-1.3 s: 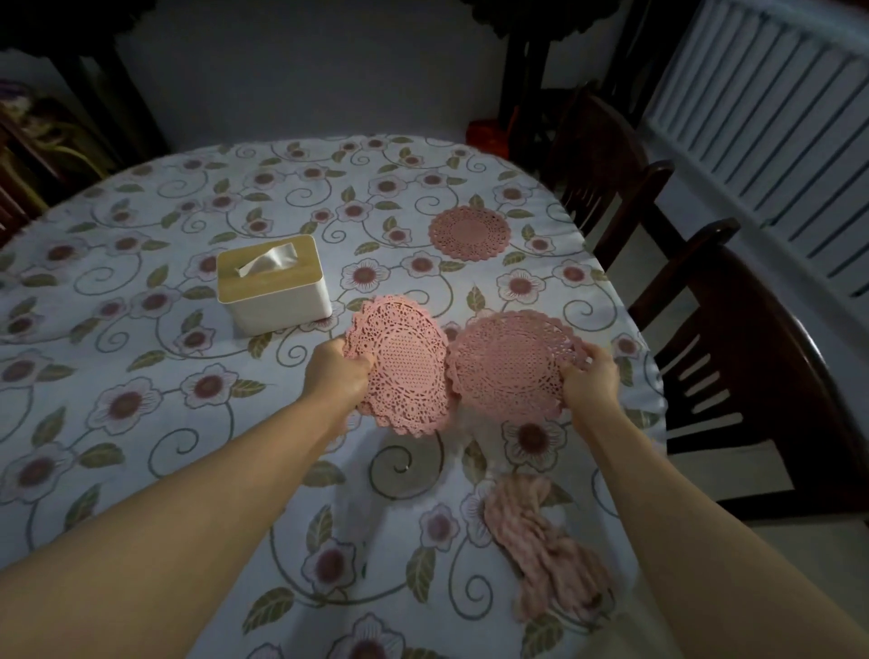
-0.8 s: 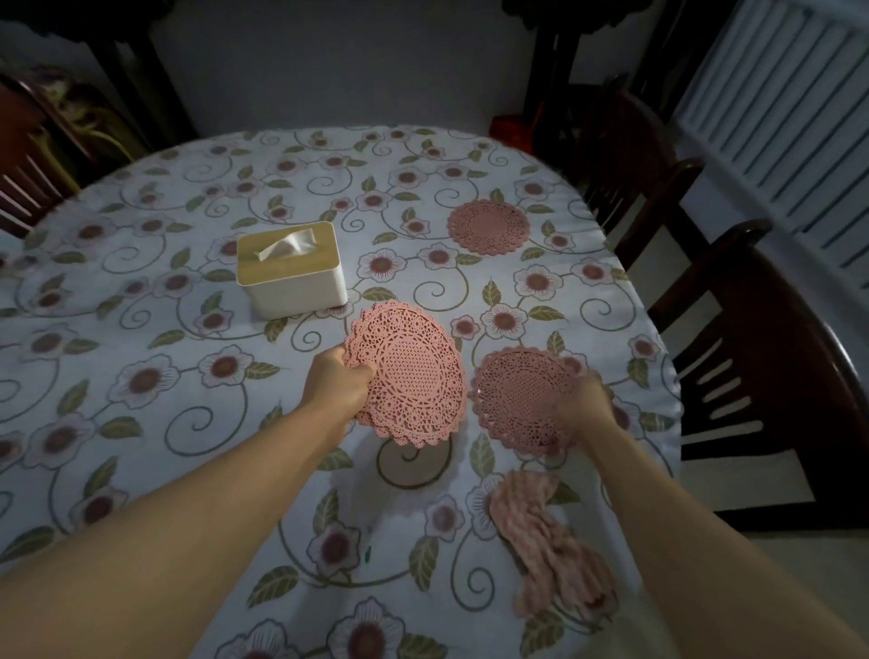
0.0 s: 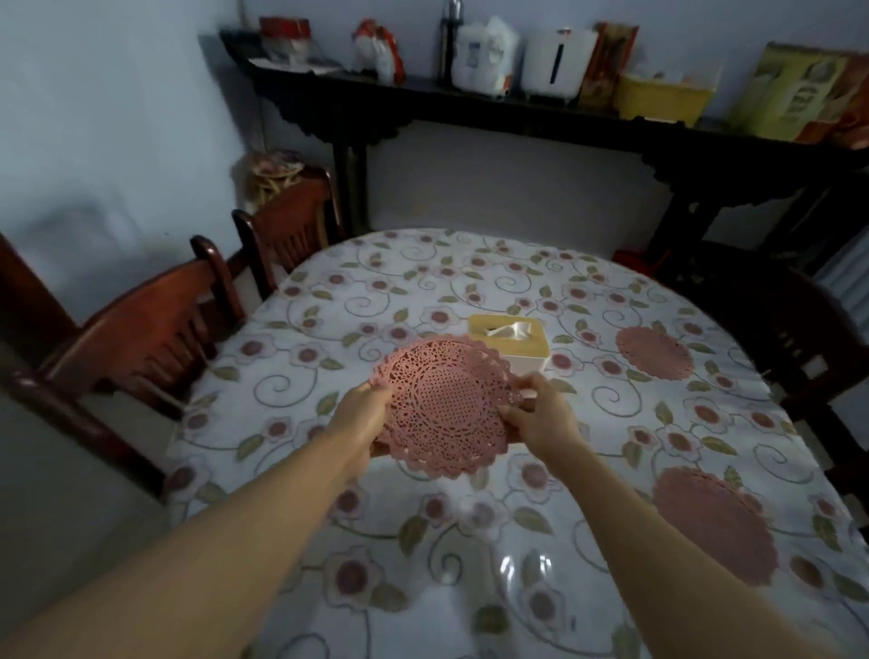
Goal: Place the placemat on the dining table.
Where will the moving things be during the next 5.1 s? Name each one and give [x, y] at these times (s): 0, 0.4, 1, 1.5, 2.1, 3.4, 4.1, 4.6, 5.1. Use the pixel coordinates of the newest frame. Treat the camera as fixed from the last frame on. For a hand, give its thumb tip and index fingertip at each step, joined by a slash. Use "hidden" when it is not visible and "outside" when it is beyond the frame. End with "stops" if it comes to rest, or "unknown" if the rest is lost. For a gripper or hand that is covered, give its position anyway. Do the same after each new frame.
pink lace placemat: [445, 404] [328, 385] [306, 402] [304, 412] stops
pink lace placemat: hidden [258, 382] [186, 387] [252, 347] [314, 287] [363, 285] stops
left hand: [389, 383]/[403, 390] [233, 380]/[240, 365] [131, 382]/[147, 362] [192, 338]/[204, 324] [238, 271]/[245, 265] [311, 265]/[316, 262] [202, 320]/[212, 311] [236, 404]/[250, 401] [444, 653]/[448, 635]
right hand: [505, 410]/[509, 393] [369, 393]/[369, 375] [336, 400]/[336, 384] [286, 347]/[293, 363] [325, 293]/[328, 285] [358, 294]/[390, 282] [285, 370]/[336, 335] [335, 457]/[403, 412] outside/[591, 589]

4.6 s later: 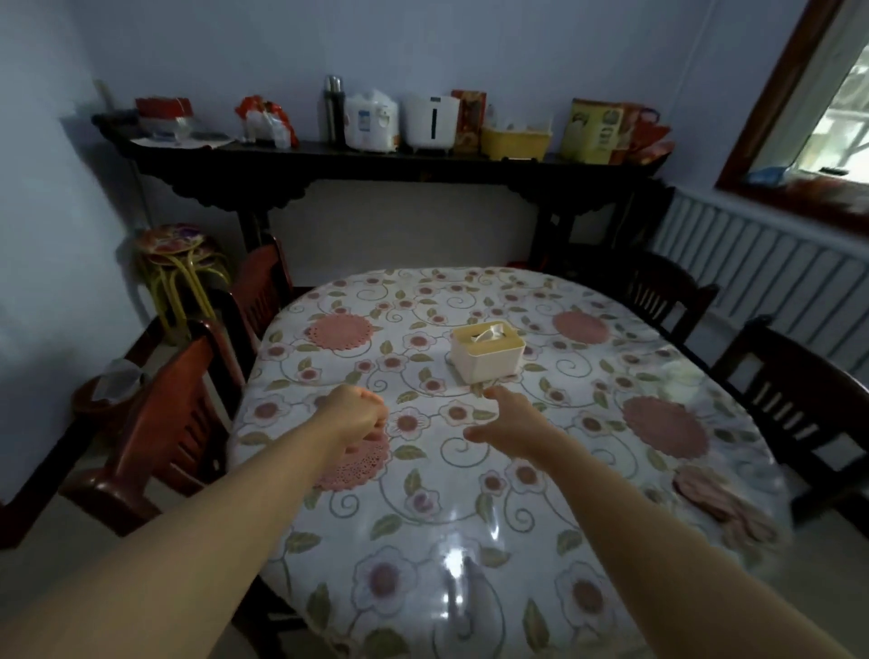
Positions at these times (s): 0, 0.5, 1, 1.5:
left hand: [381, 413]/[387, 409] [605, 499]/[600, 493] [647, 580]/[625, 557] outside
right hand: [462, 430]/[486, 390] [649, 497]/[648, 450] [732, 565]/[718, 490] outside/[863, 651]

